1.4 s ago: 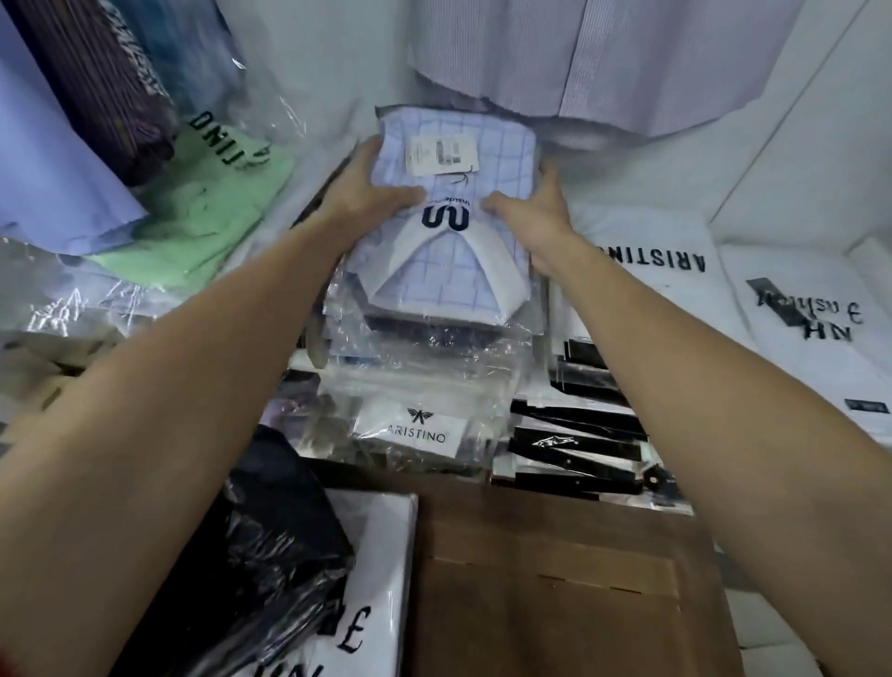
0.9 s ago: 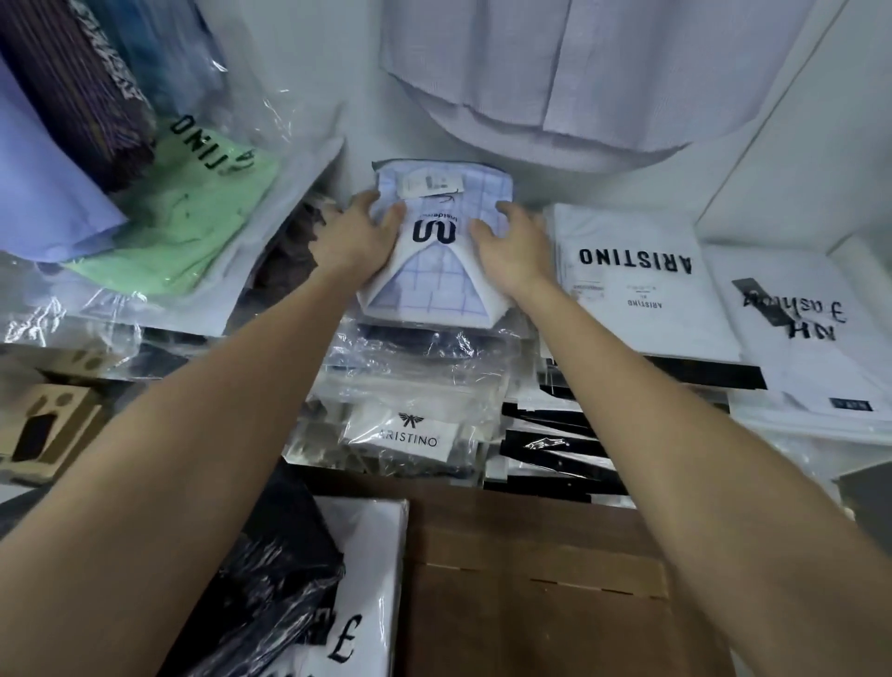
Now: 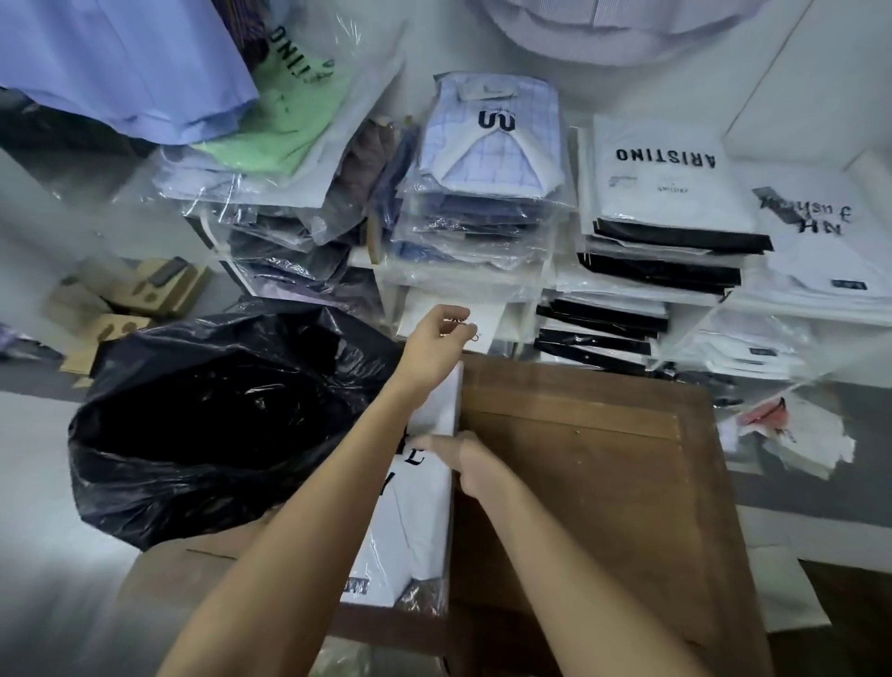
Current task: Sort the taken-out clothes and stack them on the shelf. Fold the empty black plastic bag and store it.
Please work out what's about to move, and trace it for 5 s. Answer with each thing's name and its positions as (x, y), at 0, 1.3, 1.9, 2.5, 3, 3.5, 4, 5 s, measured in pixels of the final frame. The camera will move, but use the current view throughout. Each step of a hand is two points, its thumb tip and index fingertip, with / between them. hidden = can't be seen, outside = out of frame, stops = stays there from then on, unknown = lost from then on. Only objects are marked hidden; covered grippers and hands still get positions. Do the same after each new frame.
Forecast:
packaged white NH Fashion shirt: (401, 489) (728, 332) (863, 213) (840, 225) (823, 225) stops
black plastic bag: (223, 419) (223, 419) (223, 419) (223, 419) (223, 419) (274, 424) (384, 460) (454, 431)
left hand: (471, 328)/(471, 318) (695, 319)/(660, 284) (864, 196)/(811, 172) (855, 220)/(816, 202) (603, 195)/(614, 188) (271, 338)/(247, 332) (321, 441)/(353, 427) (304, 340)/(318, 343)
right hand: (405, 444)/(433, 445) (787, 315)/(824, 299) outside (850, 207)/(852, 196) (600, 238)/(595, 229) (372, 425)/(427, 369) (417, 371)/(404, 378) (601, 315)/(602, 320)

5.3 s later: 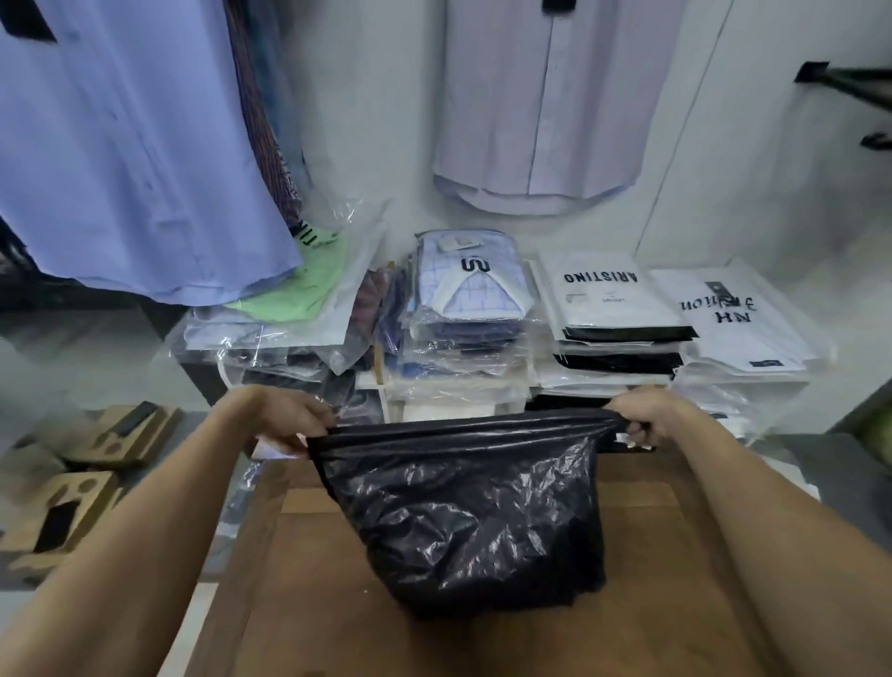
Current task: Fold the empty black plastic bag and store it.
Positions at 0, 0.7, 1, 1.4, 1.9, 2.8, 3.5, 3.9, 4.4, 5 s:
black plastic bag: (477, 510) (463, 485) (503, 450) (506, 430) (505, 430) (472, 520) (487, 510) (470, 508) (507, 545) (494, 567)
left hand: (325, 450)/(334, 451) (363, 481)/(381, 480) (395, 533)/(414, 443) (483, 490)/(458, 402) (353, 432)/(358, 418) (343, 586)/(365, 579) (351, 486)/(353, 499) (312, 533)/(315, 544) (418, 596)/(421, 590) (419, 530)/(410, 526)
right hand: (604, 416)/(615, 417) (531, 497)/(531, 471) (551, 455)/(544, 468) (571, 401)/(546, 424) (605, 452)/(606, 429) (579, 532)/(578, 486) (397, 631)/(377, 597) (513, 654)/(492, 652) (555, 504)/(582, 508) (550, 523)/(572, 533)

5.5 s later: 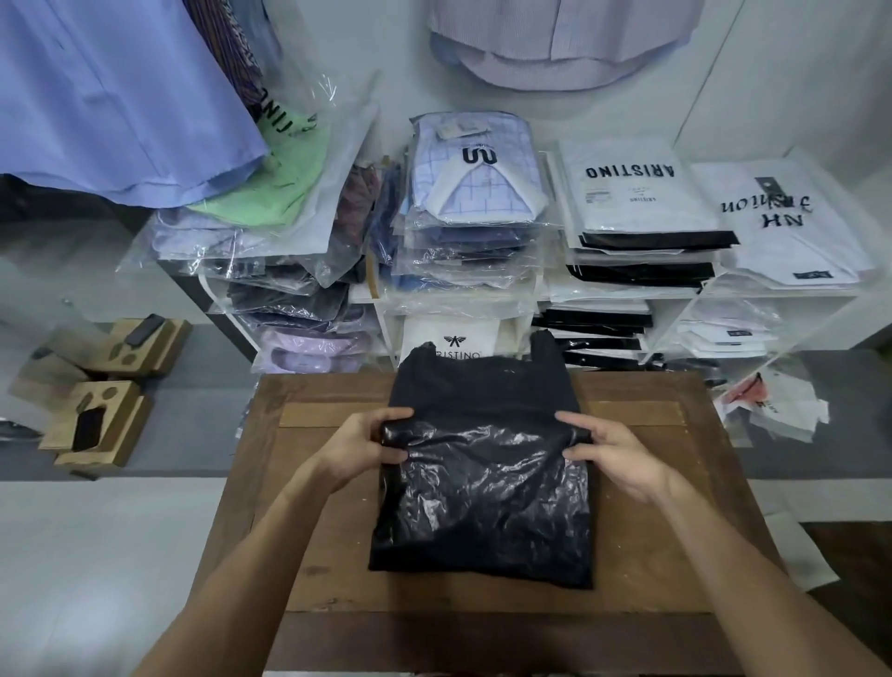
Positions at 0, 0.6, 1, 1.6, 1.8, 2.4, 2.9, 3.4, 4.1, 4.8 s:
black plastic bag: (484, 468) (479, 355) (465, 451) (471, 478) (479, 485) (424, 509) (421, 521) (423, 502) (278, 421) (298, 446)
left hand: (399, 465)/(409, 421) (370, 334)/(367, 327) (377, 375)/(353, 374) (446, 488)/(447, 457) (469, 518)/(468, 451) (351, 410)/(380, 423) (377, 472)/(347, 465) (387, 467)/(357, 445) (254, 437)/(251, 384) (285, 468)/(276, 409)
right hand: (566, 461)/(550, 422) (585, 346)/(584, 336) (522, 441)/(526, 419) (525, 459)/(534, 437) (519, 453)/(512, 421) (386, 497)/(398, 425) (390, 501)/(388, 468) (430, 450)/(430, 440) (294, 428)/(307, 377) (313, 459)/(330, 398)

